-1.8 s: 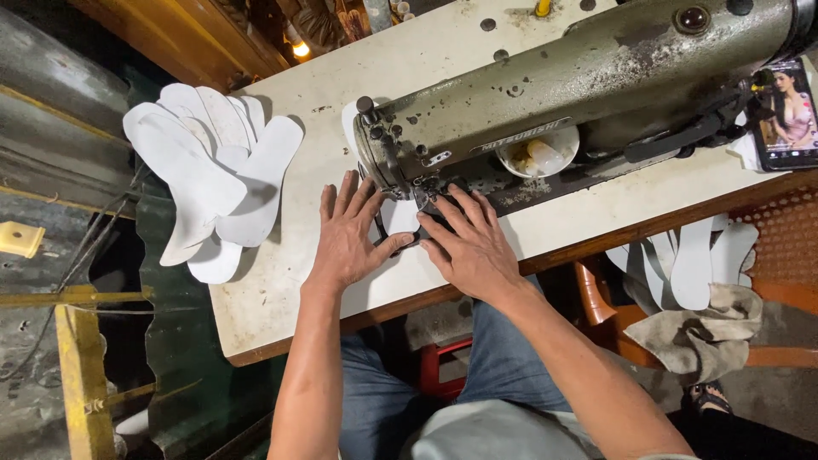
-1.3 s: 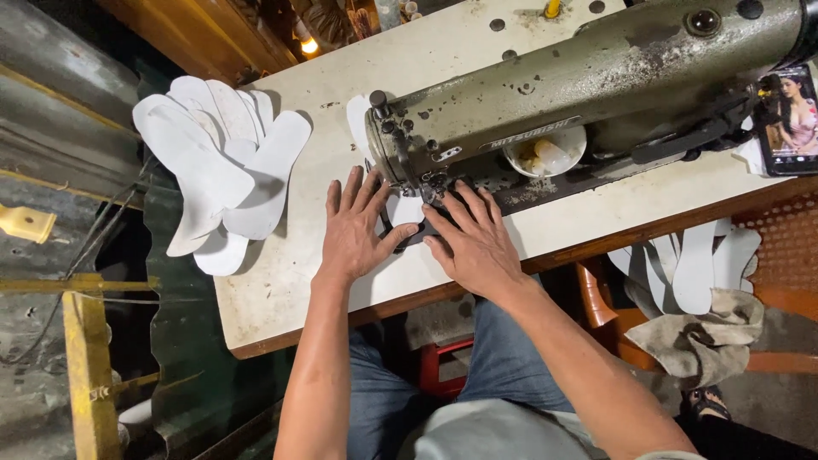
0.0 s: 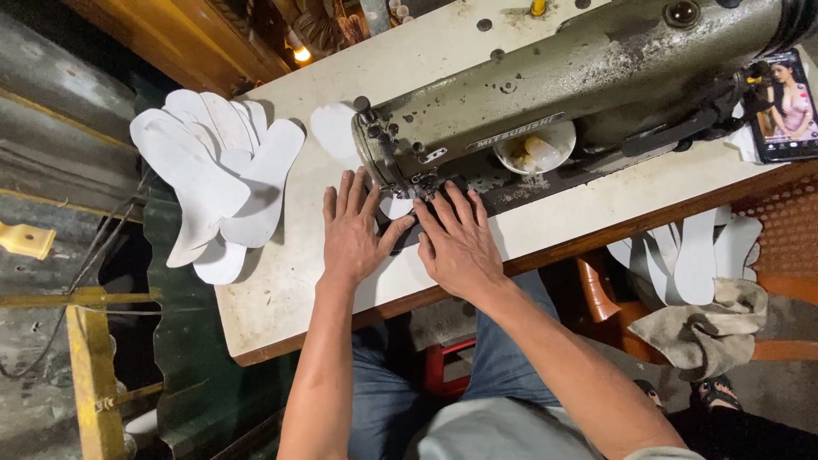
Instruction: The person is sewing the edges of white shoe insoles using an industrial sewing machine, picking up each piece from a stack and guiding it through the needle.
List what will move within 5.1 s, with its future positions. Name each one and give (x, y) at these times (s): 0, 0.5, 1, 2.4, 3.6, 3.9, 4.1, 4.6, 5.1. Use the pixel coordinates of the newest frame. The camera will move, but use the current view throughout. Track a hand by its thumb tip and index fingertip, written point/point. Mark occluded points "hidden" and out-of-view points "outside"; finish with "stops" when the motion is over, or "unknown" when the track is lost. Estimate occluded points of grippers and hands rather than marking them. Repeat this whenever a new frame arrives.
white shoe insole: (357, 164) (340, 185) (344, 212) (399, 249) (408, 244) (409, 241) (408, 238) (407, 229) (403, 224)
left hand: (416, 217)/(380, 186) (403, 231)/(384, 204) (400, 245)/(367, 220) (439, 314)/(422, 285) (455, 307)/(416, 264) (456, 299)/(417, 259) (453, 297)/(416, 257) (449, 293)/(413, 251) (444, 288)/(408, 244)
right hand: (424, 236)/(416, 206) (424, 234)/(416, 206) (425, 236)/(417, 208) (437, 237)/(418, 209) stops

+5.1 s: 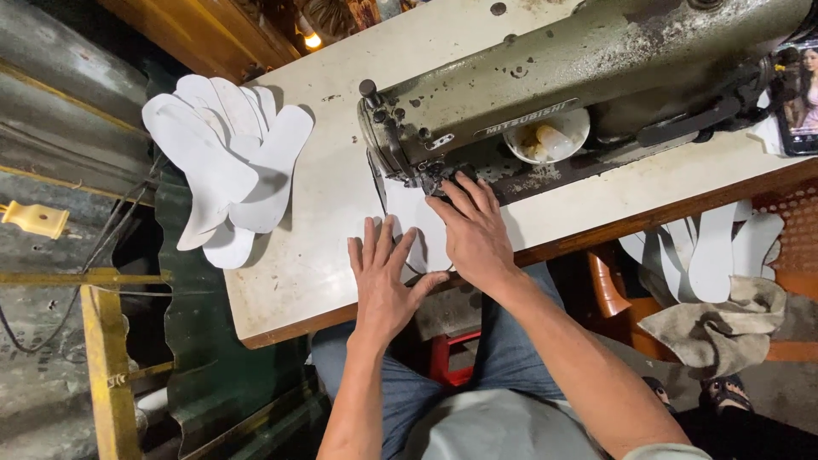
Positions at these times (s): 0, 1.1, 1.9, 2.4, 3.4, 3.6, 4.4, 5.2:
white shoe insole: (410, 211) (405, 201) (405, 198) (403, 197) (400, 193) (400, 193) (398, 189) (365, 154)
left hand: (450, 276)/(415, 232) (430, 264)/(402, 215) (427, 253)/(400, 203) (425, 244)/(399, 196) (423, 228)/(394, 185) (423, 225)/(393, 183) (424, 215)/(388, 178) (412, 210)/(383, 180)

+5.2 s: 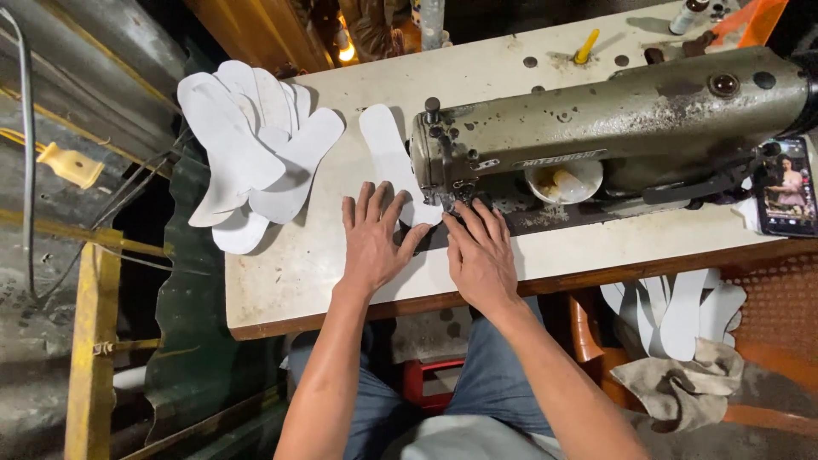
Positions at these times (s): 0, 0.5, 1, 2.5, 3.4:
white shoe insole: (395, 166) (378, 182) (376, 196) (416, 246) (424, 244)
left hand: (429, 226)/(404, 194) (426, 228)/(405, 207) (409, 238)/(399, 214) (409, 308)/(398, 291) (414, 317)/(411, 300)

